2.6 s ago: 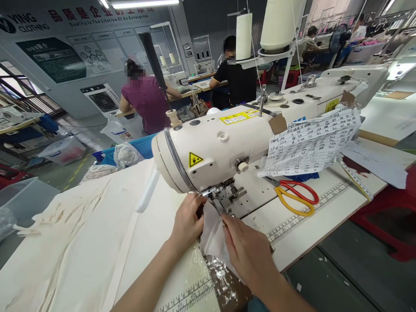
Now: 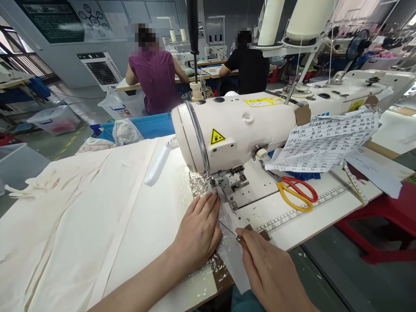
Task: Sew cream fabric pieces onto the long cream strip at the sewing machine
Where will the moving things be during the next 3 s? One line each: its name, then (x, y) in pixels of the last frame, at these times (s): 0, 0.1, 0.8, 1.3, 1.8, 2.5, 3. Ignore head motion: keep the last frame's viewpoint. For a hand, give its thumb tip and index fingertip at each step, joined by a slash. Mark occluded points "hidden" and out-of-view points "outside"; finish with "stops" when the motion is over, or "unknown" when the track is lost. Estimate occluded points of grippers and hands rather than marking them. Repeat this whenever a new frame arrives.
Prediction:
wooden-handled awl: (239, 238) (237, 237) (229, 220) (235, 236) (264, 231) stops
sheer cream fabric piece: (230, 243) (229, 240) (218, 224) (216, 221) (201, 190) (201, 189) (198, 186)
left hand: (218, 221)/(224, 200) (219, 222)/(224, 201) (210, 207)/(215, 191) (219, 215)/(221, 197) (220, 221)/(222, 202) stops
right hand: (246, 246)/(233, 231) (247, 245)/(232, 231) (236, 230)/(224, 219) (241, 247)/(229, 233) (258, 237)/(252, 228) (258, 237)/(252, 227) (258, 236)/(256, 220)

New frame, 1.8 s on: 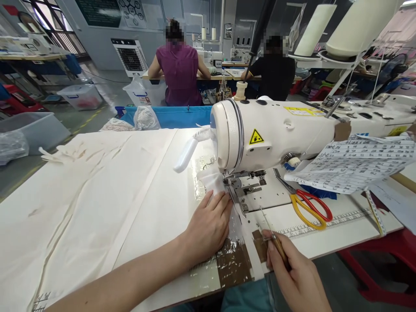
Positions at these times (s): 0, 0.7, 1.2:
right hand: (269, 244)/(261, 234) (267, 244)/(260, 232) (269, 243)/(266, 226)

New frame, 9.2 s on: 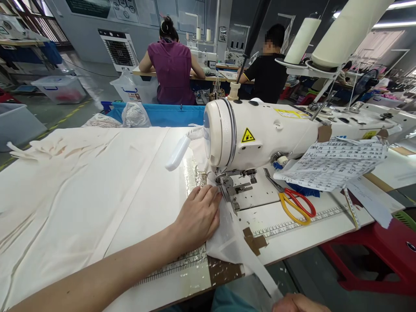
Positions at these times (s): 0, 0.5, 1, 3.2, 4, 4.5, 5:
wooden-handled awl: hidden hidden (258, 264) hidden hidden (239, 215) (231, 205)
sheer cream fabric piece: (231, 238) (229, 227) (229, 218) (228, 227) (220, 240) (225, 225) (221, 218)
left hand: (220, 208)/(223, 195) (221, 212)/(224, 197) (221, 212)/(224, 197) (217, 213)/(223, 196) (213, 190)/(216, 197) (218, 189)/(218, 191) (219, 188)/(219, 190)

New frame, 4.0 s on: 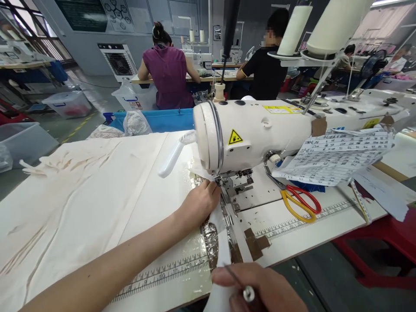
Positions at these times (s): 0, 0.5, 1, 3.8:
wooden-handled awl: hidden (238, 217) (230, 206) hidden
sheer cream fabric piece: (221, 243) (225, 227) (221, 220) (241, 242)
left hand: (212, 192)/(215, 199) (216, 191)/(217, 193) (217, 190)/(218, 192) (207, 204)/(222, 193)

